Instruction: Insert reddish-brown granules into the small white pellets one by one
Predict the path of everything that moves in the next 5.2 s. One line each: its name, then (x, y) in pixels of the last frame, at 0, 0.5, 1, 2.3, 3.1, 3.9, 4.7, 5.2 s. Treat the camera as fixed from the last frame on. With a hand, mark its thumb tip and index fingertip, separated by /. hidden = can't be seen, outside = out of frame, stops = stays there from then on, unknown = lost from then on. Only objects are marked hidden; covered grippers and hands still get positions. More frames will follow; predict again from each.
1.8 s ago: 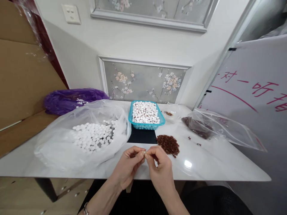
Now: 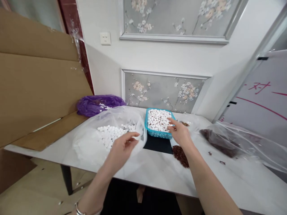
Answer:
small white pellet: hidden hidden (149, 145) (162, 158) (163, 158) (165, 162) (166, 164) (165, 161)
left hand: (138, 142)/(140, 136) (127, 142)/(132, 143) (149, 144)/(149, 141) (162, 156)/(164, 157) (164, 158)/(164, 159) (165, 160)/(161, 154) (167, 161)/(163, 155) (168, 162)/(163, 155)
right hand: (169, 127)/(167, 121) (198, 149)/(192, 149) (197, 166)/(194, 167) (169, 160)/(167, 163) (168, 159)/(167, 164) (168, 163)/(160, 159) (170, 164)/(161, 161) (169, 164)/(160, 159)

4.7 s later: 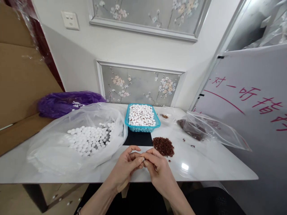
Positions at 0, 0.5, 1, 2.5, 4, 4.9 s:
small white pellet: (143, 160) (142, 157) (141, 154) hidden hidden hidden
reddish-brown granule: hidden hidden hidden hidden (151, 160) (145, 159)
left hand: (144, 157)/(140, 152) (144, 157)/(141, 151) (140, 153)/(143, 153) (93, 139)/(97, 138) (142, 155)/(144, 153) (143, 156)/(145, 156)
right hand: (146, 159)/(137, 158) (146, 159)/(137, 156) (170, 156)/(164, 152) (166, 159)/(165, 158) (157, 161)/(155, 164) (148, 157)/(147, 164)

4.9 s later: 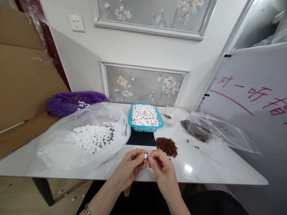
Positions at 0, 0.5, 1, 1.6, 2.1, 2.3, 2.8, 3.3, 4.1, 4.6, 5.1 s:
small white pellet: (146, 156) (146, 156) (147, 157) (145, 155) (148, 156) (148, 158) (149, 148) hidden hidden hidden hidden
left hand: (146, 155)/(147, 155) (146, 155)/(147, 155) (148, 157)/(148, 156) (147, 156)/(148, 153) (149, 158)/(150, 153) (152, 158)/(151, 159) (150, 146)/(151, 147) (131, 124)/(135, 125) (120, 131)/(125, 131) (130, 112)/(136, 110) (104, 139)/(106, 140)
right hand: (151, 157)/(150, 163) (151, 157)/(150, 164) (150, 157)/(151, 160) (163, 157)/(160, 156) (189, 155)/(186, 155) (181, 155)/(179, 156) (171, 156)/(170, 159) (172, 159)/(172, 160) (172, 157)/(171, 160) (174, 157)/(172, 158) (173, 159)/(173, 157)

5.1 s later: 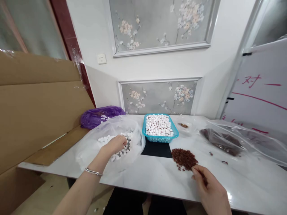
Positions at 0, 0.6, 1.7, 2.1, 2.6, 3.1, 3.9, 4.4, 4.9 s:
small white pellet: hidden (158, 164) (158, 164) (157, 162) (156, 161) (158, 163) (162, 152) hidden hidden
left hand: (124, 147)/(125, 148) (156, 163)/(158, 160) (158, 162)/(159, 166) (157, 161)/(159, 164) (159, 165)/(158, 160) (160, 166)/(158, 164) (163, 150)/(165, 150) (142, 131)/(144, 127) unknown
right hand: (194, 172)/(193, 170) (174, 167)/(173, 169) (162, 165)/(162, 171) (161, 162)/(162, 163) (179, 168)/(177, 168) (202, 167)/(200, 168) (187, 166)/(185, 167) stops

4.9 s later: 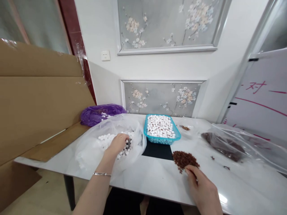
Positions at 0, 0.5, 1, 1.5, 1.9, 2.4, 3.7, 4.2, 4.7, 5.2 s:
small white pellet: hidden (132, 140) (162, 166) (161, 167) (162, 167) (158, 163) (161, 165) (162, 167) (167, 159) hidden
right hand: (189, 170)/(186, 169) (185, 169)/(184, 168) (169, 168)/(168, 173) (166, 168)/(166, 175) (164, 167)/(165, 171) (174, 170)/(172, 170) (184, 169)/(181, 169) (186, 168)/(183, 169) (188, 170)/(185, 169) (186, 172)/(184, 168)

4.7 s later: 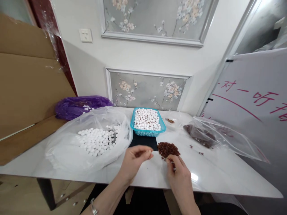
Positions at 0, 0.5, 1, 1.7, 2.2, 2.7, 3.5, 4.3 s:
left hand: (151, 150)/(153, 149) (142, 118)/(145, 115) unknown
right hand: (170, 160)/(167, 160) (169, 163)/(167, 159) (167, 161)/(165, 160) (155, 164)/(153, 164) (152, 162)/(151, 167) (154, 162)/(152, 168) (153, 161)/(151, 168) (152, 160)/(150, 158)

